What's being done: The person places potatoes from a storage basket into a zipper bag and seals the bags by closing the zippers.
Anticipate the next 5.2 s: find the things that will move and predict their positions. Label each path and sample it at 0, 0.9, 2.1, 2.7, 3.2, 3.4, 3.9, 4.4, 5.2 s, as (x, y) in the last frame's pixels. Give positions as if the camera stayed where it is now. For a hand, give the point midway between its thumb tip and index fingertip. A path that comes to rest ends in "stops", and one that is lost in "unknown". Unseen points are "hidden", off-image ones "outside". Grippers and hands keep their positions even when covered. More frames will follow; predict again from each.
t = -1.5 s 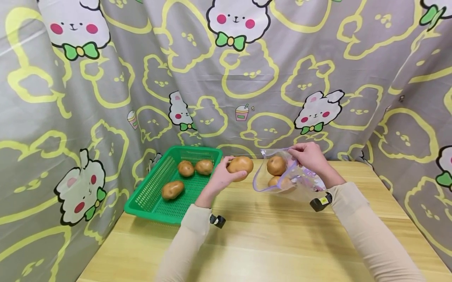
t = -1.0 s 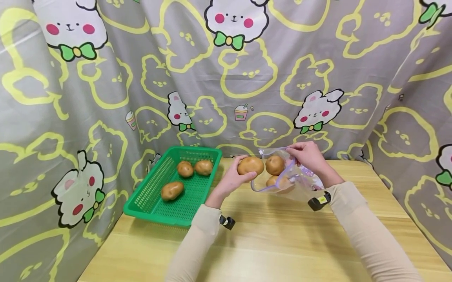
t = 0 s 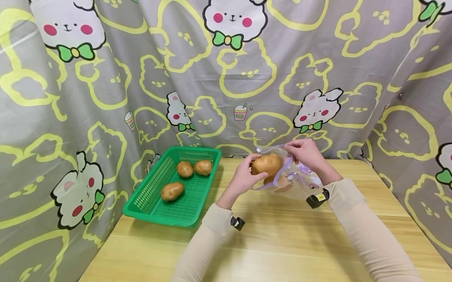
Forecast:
oval brown potato: (266, 165) (272, 163) (276, 165) (277, 165) (281, 166) (278, 168) (276, 171) stops
left hand: (266, 165) (270, 164) (269, 165) (261, 161) (213, 158) (200, 165) (182, 176) (178, 186) (181, 190)

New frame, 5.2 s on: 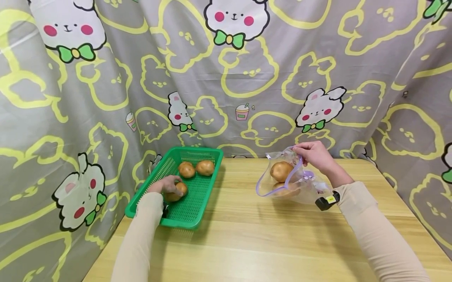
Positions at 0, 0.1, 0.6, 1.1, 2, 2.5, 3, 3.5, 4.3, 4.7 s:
long brown potato: (177, 190) (177, 191) (180, 190) (181, 188) (186, 173) (208, 162) (234, 163) (253, 164) (266, 168) (271, 168)
left hand: (183, 191) (183, 190) (181, 187) (183, 189) (190, 174) (210, 161) (236, 161) (252, 162) (265, 164) (271, 168)

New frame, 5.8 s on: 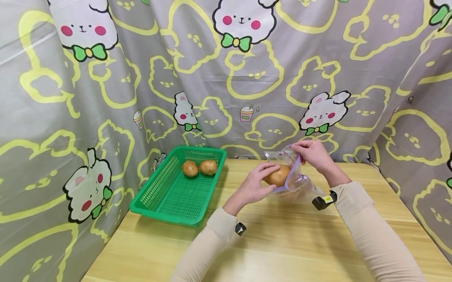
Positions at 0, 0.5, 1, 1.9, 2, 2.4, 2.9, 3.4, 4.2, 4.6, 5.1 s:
left hand: (280, 177) (284, 180) (280, 179) (237, 152) (230, 151) (215, 157) (212, 164) (211, 166) (207, 169) (208, 170) (208, 174)

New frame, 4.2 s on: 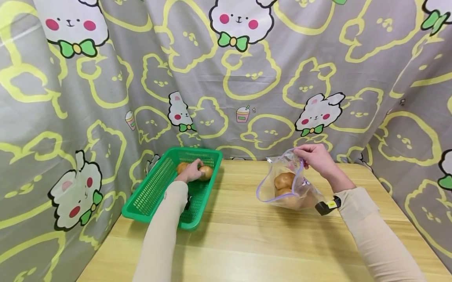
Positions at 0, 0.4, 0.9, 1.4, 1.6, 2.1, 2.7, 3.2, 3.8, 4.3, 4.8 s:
oval brown potato: (204, 172) (204, 173) (203, 175) (200, 171) (199, 169) (203, 161) (226, 162) (247, 165) (265, 173) (272, 175) (278, 175)
left hand: (203, 170) (204, 172) (204, 176) (200, 172) (199, 170) (203, 162) (228, 162) (248, 165) (267, 172) (273, 174) (278, 174)

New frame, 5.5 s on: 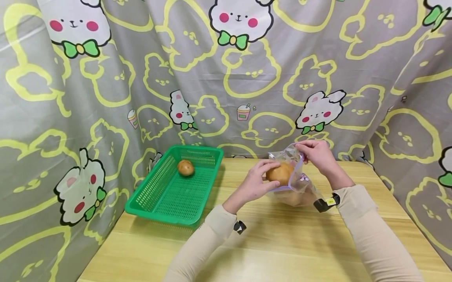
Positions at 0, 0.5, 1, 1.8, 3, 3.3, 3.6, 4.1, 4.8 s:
left hand: (282, 175) (280, 175) (257, 159) (210, 152) (185, 165) (186, 167) (186, 167) (187, 169) (190, 174)

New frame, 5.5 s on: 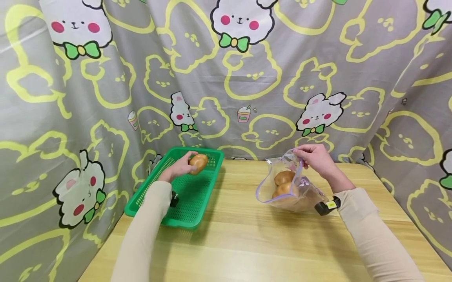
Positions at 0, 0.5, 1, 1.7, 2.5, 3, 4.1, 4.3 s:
plump brown potato: (198, 163) (218, 159) (243, 166) (272, 177) (282, 179) (284, 176) (284, 180) (284, 180)
left hand: (197, 162) (218, 158) (244, 166) (274, 177) (283, 179) (285, 176) (274, 166) (276, 170)

